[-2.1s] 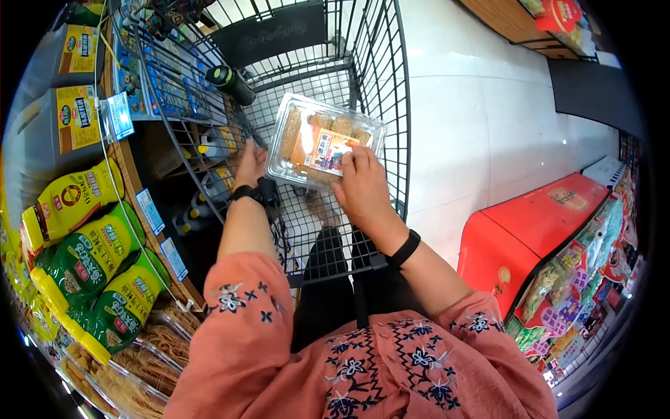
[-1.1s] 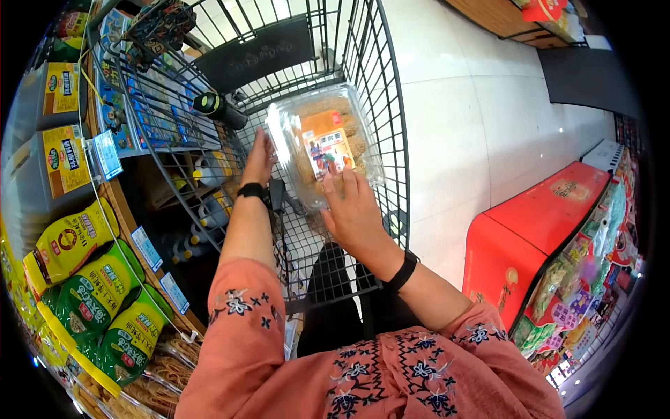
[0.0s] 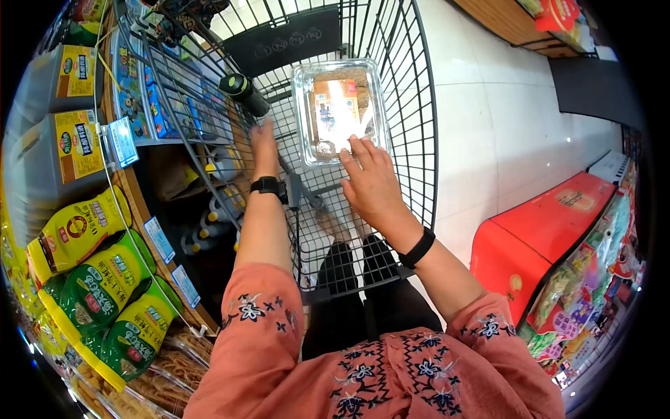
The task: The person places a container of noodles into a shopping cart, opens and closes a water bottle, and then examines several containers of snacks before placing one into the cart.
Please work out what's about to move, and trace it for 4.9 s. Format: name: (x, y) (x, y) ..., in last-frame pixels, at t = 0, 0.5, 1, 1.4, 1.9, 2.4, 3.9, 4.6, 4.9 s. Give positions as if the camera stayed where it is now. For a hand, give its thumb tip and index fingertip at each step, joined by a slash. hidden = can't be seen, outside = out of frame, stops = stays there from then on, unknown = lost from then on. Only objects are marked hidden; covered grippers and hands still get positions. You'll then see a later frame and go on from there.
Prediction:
black water bottle with green-trimmed lid: (244, 93) (247, 93) (256, 103) (236, 118) outside outside hidden outside outside
left hand: (269, 116)/(265, 125) (256, 87)/(233, 86) (262, 94)/(238, 92) (248, 97)/(219, 95) (248, 246)/(184, 198) outside unknown
right hand: (348, 180)/(345, 151) (350, 183)/(349, 154) (353, 181)/(352, 156) (351, 182)/(350, 156) (357, 233)/(360, 178) (360, 386)/(358, 340) outside outside outside

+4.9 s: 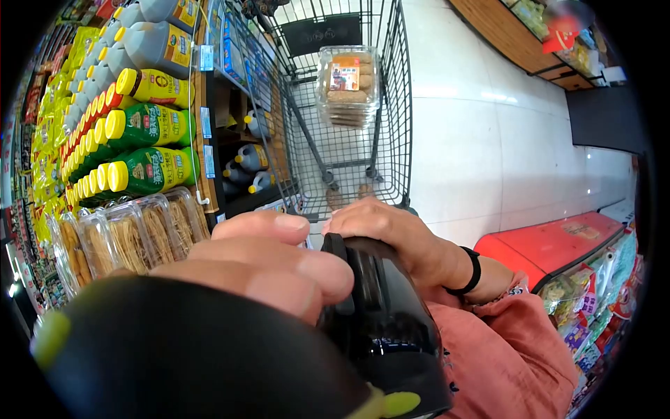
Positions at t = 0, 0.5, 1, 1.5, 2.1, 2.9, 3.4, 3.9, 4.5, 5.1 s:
black water bottle with green-trimmed lid: (366, 319) (360, 309) (340, 143) (313, 94) (294, 50) (295, 69) (295, 66) (289, 75) (282, 86) (282, 86)
left hand: outside/(173, 259) (246, 382)/(278, 219) (318, 108)/(315, 86) (321, 76)/(317, 37) (291, 40)/(285, 22) (294, 65)/(285, 53) (291, 59)/(286, 43) outside (272, 342)/(267, 323) (255, 407)/(255, 398)
right hand: (358, 296)/(337, 232) (361, 290)/(343, 222) (346, 210)/(349, 163) (322, 140)/(331, 109) (367, 137)/(379, 107) (396, 178)/(405, 158) (399, 180)/(406, 162) (380, 169)/(379, 145) (280, 278)/(273, 269) (272, 383)/(267, 373)

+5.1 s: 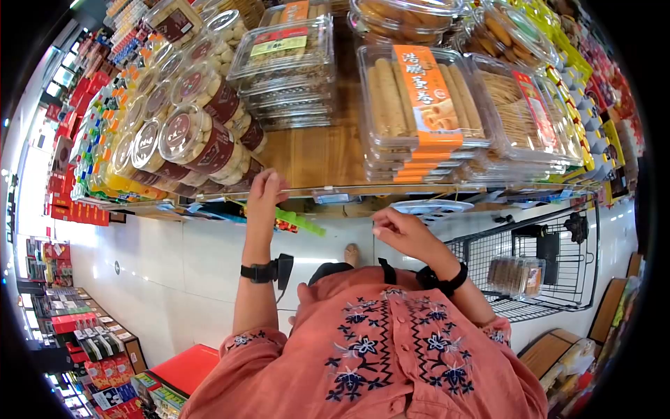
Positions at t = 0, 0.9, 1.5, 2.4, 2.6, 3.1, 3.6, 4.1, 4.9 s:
stack of clear sesame crisp boxes: (283, 58) (287, 56) (291, 58) (296, 89) (297, 93) (293, 90) (293, 92) (293, 90) (294, 100)
stack of clear sesame crisp boxes: (291, 113) (295, 113) (297, 116) (298, 147) (299, 153) (290, 152) stops
left hand: (272, 175)/(277, 173) (299, 119)/(306, 122) (304, 122)/(310, 124) (308, 154)/(315, 157) (308, 161)/(315, 163) (250, 162)/(251, 157) (239, 115)/(222, 109) (248, 118)/(226, 113) (238, 150)/(228, 140)
right hand: (377, 232)/(377, 221) (369, 211)/(369, 204) unknown

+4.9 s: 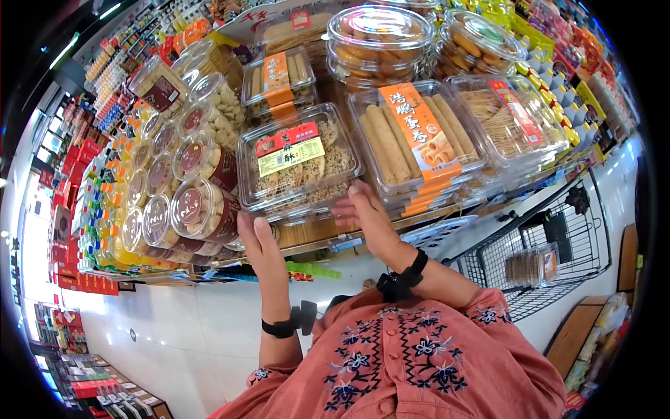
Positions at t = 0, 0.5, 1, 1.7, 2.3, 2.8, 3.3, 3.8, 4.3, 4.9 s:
stack of clear sesame crisp boxes: (296, 160) (298, 168) (299, 173) (296, 201) (308, 245) (358, 284) (461, 274) (526, 269) (508, 274) (494, 278)
left hand: (256, 220)/(242, 210) (251, 226)/(253, 220) (254, 226)/(260, 217) (267, 260)/(260, 242) (247, 284)/(262, 259) (309, 315)/(323, 292) (449, 276)/(440, 273) (539, 257)/(530, 249) (524, 257)/(515, 257) (510, 261)/(499, 259)
right hand: (353, 189)/(347, 186) (349, 198)/(347, 189) (351, 202)/(348, 190) (357, 229)/(351, 201) (372, 256)/(362, 226) (421, 279)/(407, 252) (516, 290)/(506, 272) (550, 287)/(538, 283) (523, 289)/(512, 291) (511, 289)/(497, 296)

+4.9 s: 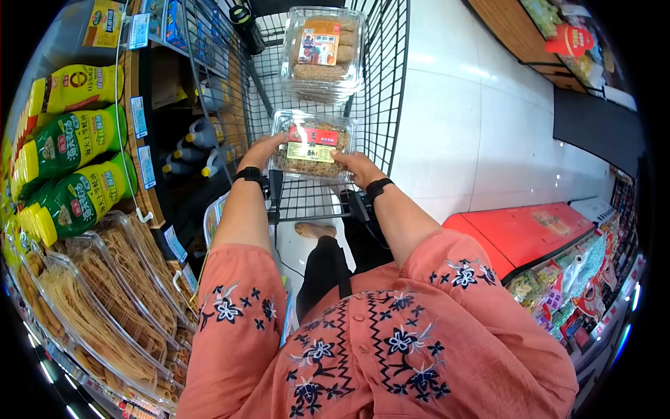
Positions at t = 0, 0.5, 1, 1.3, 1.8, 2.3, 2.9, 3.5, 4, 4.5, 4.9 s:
stack of clear sesame crisp boxes: (203, 395) (203, 395) (203, 395) (203, 395) (203, 395) (203, 395) (201, 380) stops
left hand: (286, 135)/(283, 139) (297, 146)/(289, 154) (296, 147)/(279, 148) (298, 146)/(285, 140) (239, 361)/(229, 337) (236, 399)/(235, 389) (227, 376)/(226, 369) (220, 376)/(223, 370) (226, 377)/(226, 370) (228, 377)/(228, 371) (233, 378)/(233, 372)
right hand: (331, 151)/(339, 156) (336, 154)/(343, 159) (337, 161)/(346, 163) (338, 157)/(342, 159) (234, 301)/(238, 291) (242, 390)/(231, 376) (216, 367)/(214, 358) (218, 363)/(219, 359) (213, 364)/(211, 358) stops

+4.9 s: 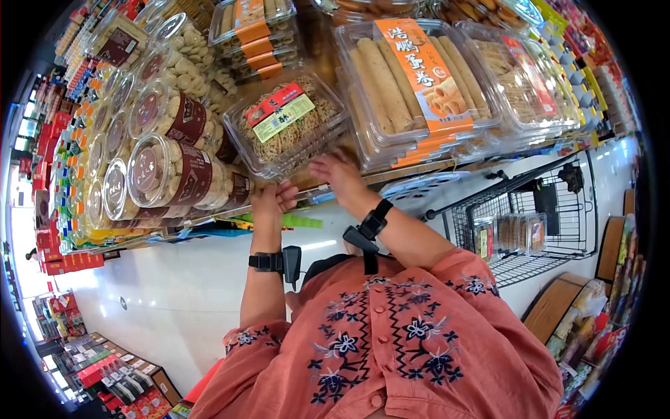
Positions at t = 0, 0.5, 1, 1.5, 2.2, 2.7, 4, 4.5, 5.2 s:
stack of clear sesame crisp boxes: (286, 122) (282, 118) (283, 117) (286, 113) (289, 119) (288, 117) (301, 212) (419, 291) (535, 257)
left hand: (272, 181)/(280, 180) (295, 184)/(304, 184) (276, 169)/(282, 170) (261, 177)/(248, 169) (264, 175)/(269, 169) (244, 147)/(258, 136) (285, 265)/(261, 245) (376, 325)/(356, 300) (524, 234)/(517, 222)
right hand: (323, 154)/(323, 149) (326, 148)/(324, 143) (318, 155)/(314, 155) (333, 137)/(332, 136) (339, 129)/(339, 128) (331, 131)/(334, 122) (356, 216)/(344, 196) (454, 286)/(440, 264) (527, 289)/(530, 276)

